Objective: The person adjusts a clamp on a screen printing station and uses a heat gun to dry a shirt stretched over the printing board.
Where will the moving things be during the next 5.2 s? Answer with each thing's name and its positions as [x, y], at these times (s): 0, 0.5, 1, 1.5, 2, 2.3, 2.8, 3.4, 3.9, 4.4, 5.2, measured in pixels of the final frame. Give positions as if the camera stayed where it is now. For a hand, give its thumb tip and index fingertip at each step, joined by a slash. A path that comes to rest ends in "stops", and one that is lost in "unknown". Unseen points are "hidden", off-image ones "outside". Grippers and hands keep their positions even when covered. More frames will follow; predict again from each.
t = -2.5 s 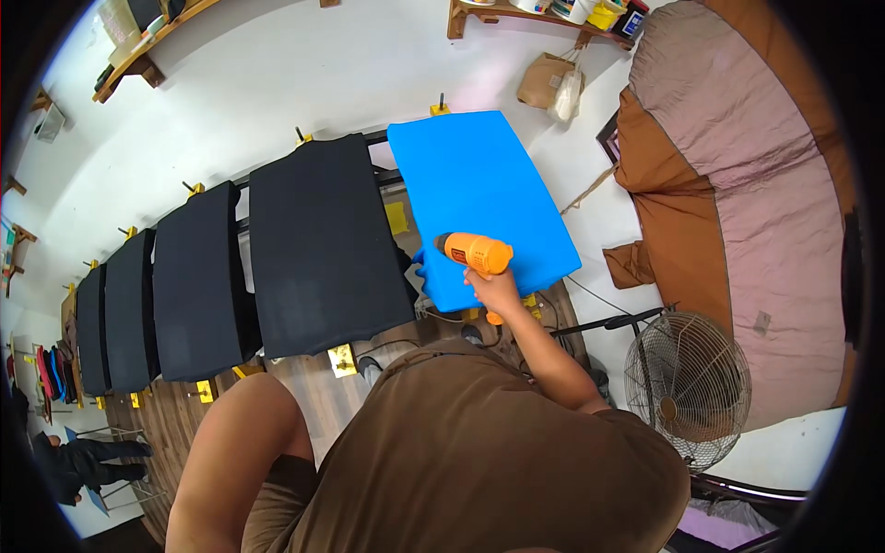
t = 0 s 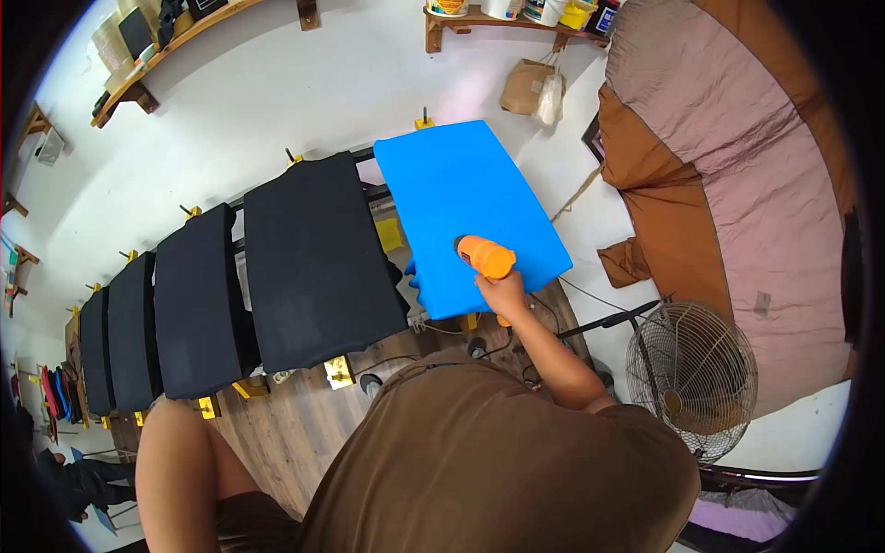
orange heat gun: hidden [482, 250] [507, 301] [502, 270] [464, 253] [466, 261] [487, 304] [496, 263] [466, 247] [480, 254] [469, 261]

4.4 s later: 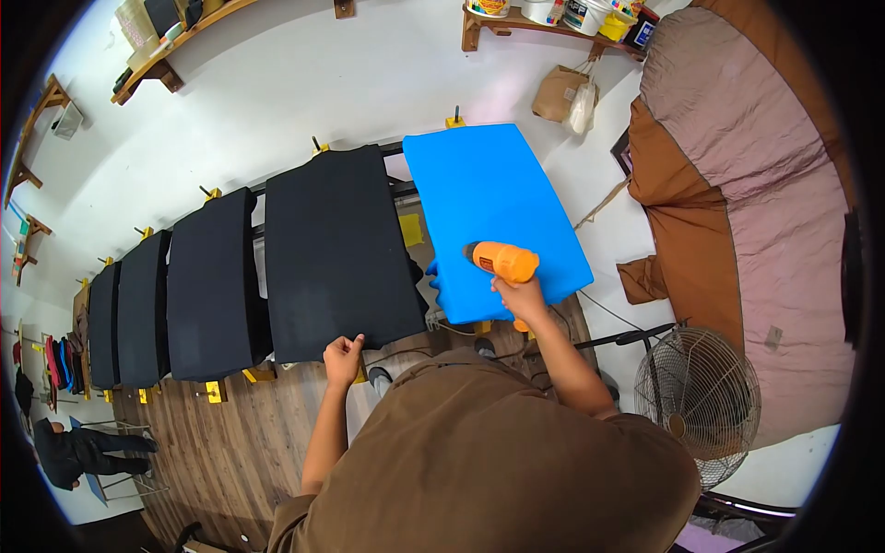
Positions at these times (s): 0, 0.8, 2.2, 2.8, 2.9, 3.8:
orange heat gun: [505, 263] [494, 269] [507, 259] [508, 269] [504, 273] [508, 285]
left hand: [360, 335]/[353, 353] [363, 337]/[352, 358] [367, 354]/[360, 355] [367, 352]/[359, 354] [368, 352]/[359, 355] [374, 348]/[359, 358]
right hand: [493, 280]/[495, 280] [482, 288]/[487, 282] [495, 273]/[499, 264] [494, 285]/[500, 278] [493, 293]/[496, 289] [496, 301]/[507, 289]

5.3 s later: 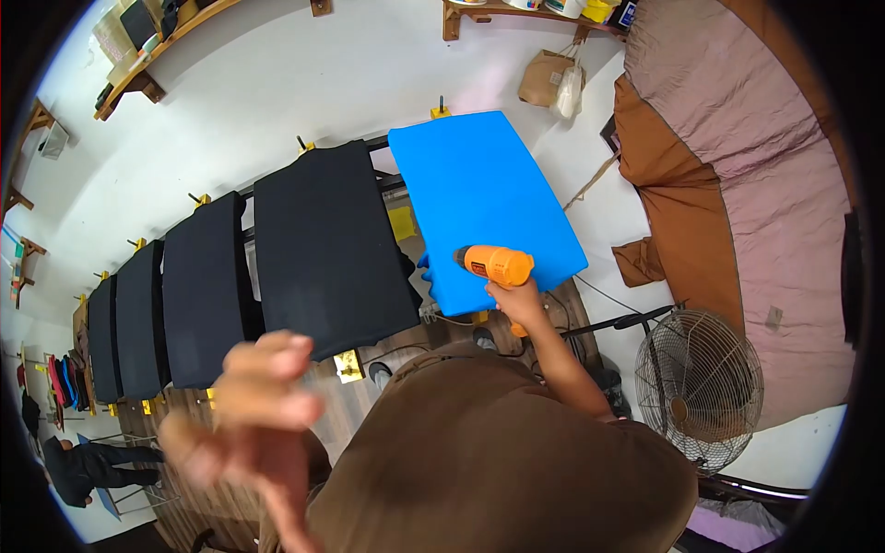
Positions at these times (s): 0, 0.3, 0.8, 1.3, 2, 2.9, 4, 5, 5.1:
orange heat gun: [498, 267] [506, 277] [505, 303] [507, 308] [504, 308] [494, 292] [519, 283] [503, 297] [505, 295]
left hand: outside/[222, 459] [370, 345]/[355, 353] [376, 350]/[361, 364] [379, 353]/[361, 364] [383, 344]/[368, 357] [391, 351]/[367, 354] stops
right hand: [485, 286]/[490, 278] [496, 292]/[505, 280] [493, 322]/[502, 306] [498, 326]/[504, 311] [492, 328]/[500, 313] [483, 312]/[491, 291] [503, 305]/[509, 294] [493, 317]/[498, 307] [494, 313]/[504, 301]

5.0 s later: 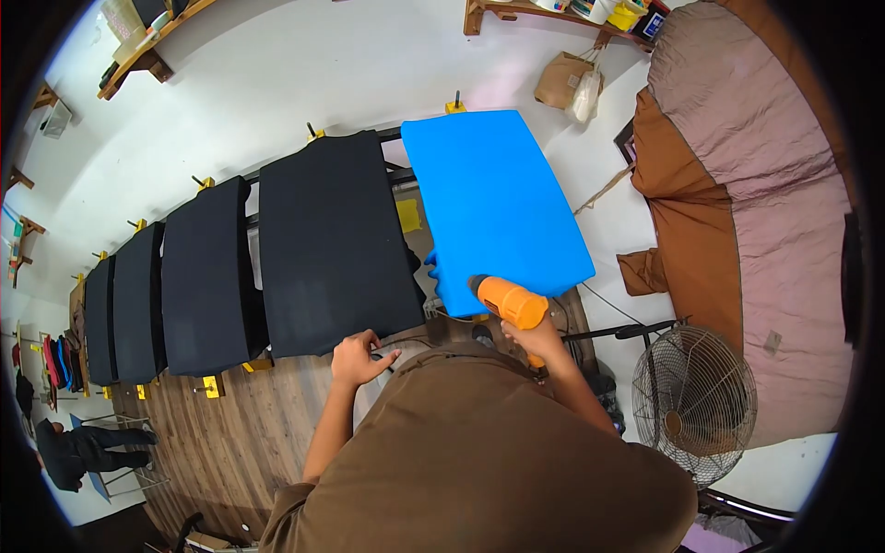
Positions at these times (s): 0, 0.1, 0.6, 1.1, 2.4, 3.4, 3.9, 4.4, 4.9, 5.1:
orange heat gun: [512, 303] [514, 301] [516, 301] [507, 304] [515, 285] [499, 284] [512, 270] [520, 261] stops
left hand: [398, 352]/[374, 349] [398, 352]/[373, 350] [400, 356]/[376, 352] [401, 358]/[376, 352] [399, 357]/[377, 351] [386, 352]/[373, 352] [392, 350]/[373, 349] [390, 342]/[368, 349] [388, 341]/[365, 350] [386, 335]/[364, 346]
right hand: [500, 322]/[506, 312] [502, 319]/[512, 306] [508, 319]/[515, 297] [495, 327]/[500, 317] [499, 307]/[511, 271] [480, 300]/[488, 293] [512, 268]/[511, 251] [519, 260]/[516, 241] [518, 251]/[514, 245] [522, 249]/[513, 251]

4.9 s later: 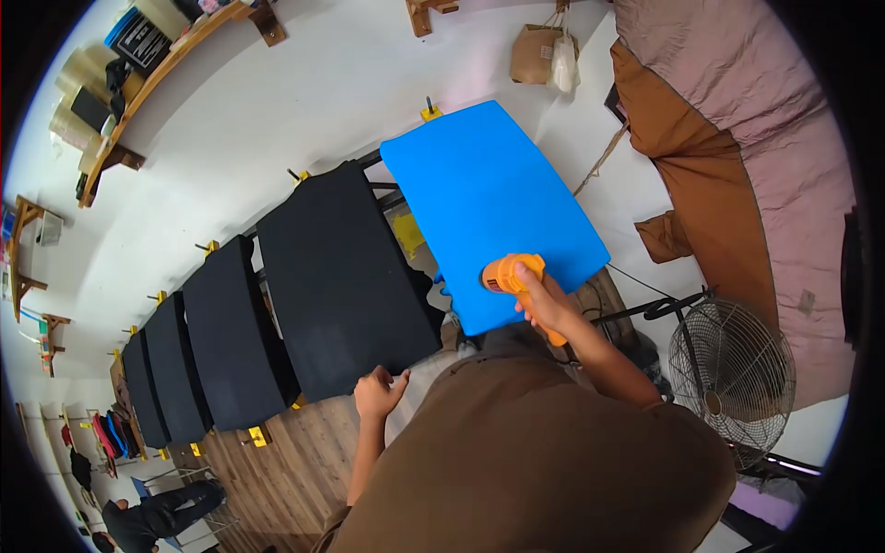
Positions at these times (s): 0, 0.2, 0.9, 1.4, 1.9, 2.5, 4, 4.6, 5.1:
orange heat gun: [514, 275] [514, 277] [496, 263] [488, 252] [478, 258] [491, 287] [522, 307] [531, 304] [528, 290]
left hand: [408, 373]/[388, 385] [404, 369]/[386, 382] [392, 363]/[380, 380] [397, 365]/[382, 380] [397, 365]/[382, 379] [392, 362]/[381, 377] [412, 376]/[396, 381] [409, 373]/[393, 385] [394, 361]/[385, 381]
right hand: [510, 271]/[510, 259] [515, 267]/[511, 265] [500, 245]/[488, 271] [486, 237]/[481, 254] [482, 240]/[476, 262] [488, 274]/[489, 284] [526, 297]/[521, 304] [538, 296]/[530, 303] [535, 278]/[527, 291]

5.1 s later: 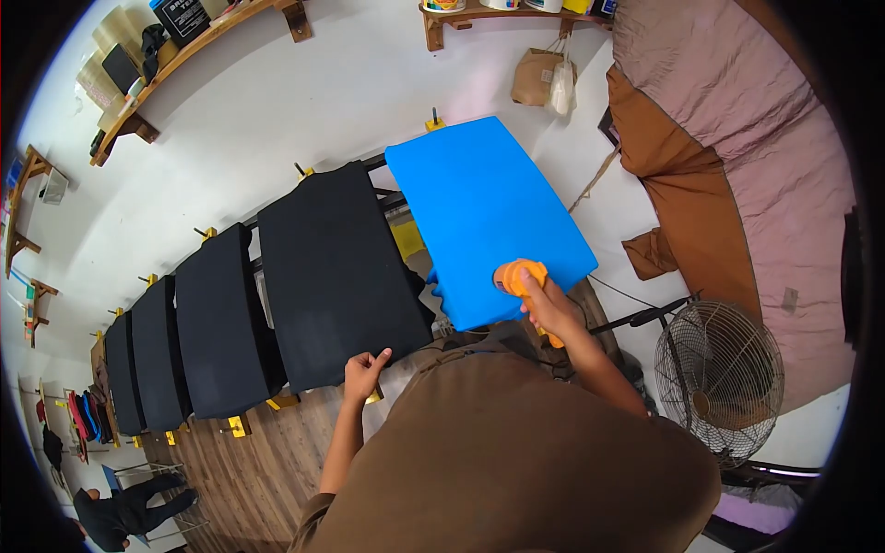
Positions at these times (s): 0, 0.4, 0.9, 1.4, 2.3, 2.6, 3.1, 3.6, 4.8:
orange heat gun: [521, 279] [510, 252] [486, 246] [481, 250] [494, 265] [496, 269] [509, 278] [509, 282] [505, 296]
left hand: [386, 350]/[375, 371] [400, 366]/[378, 379] [399, 362]/[381, 375] [400, 362]/[381, 377] [404, 364]/[380, 378] [402, 361]/[381, 375] [392, 352]/[381, 372] [385, 347]/[375, 370] [394, 365]/[377, 375]
right hand: [529, 265]/[520, 283] [513, 236]/[509, 254] [487, 231]/[485, 243] [476, 238]/[480, 243] [495, 249]/[491, 268] [496, 255]/[493, 267] [514, 265]/[506, 281] [521, 268]/[505, 274] [502, 288]/[502, 290]

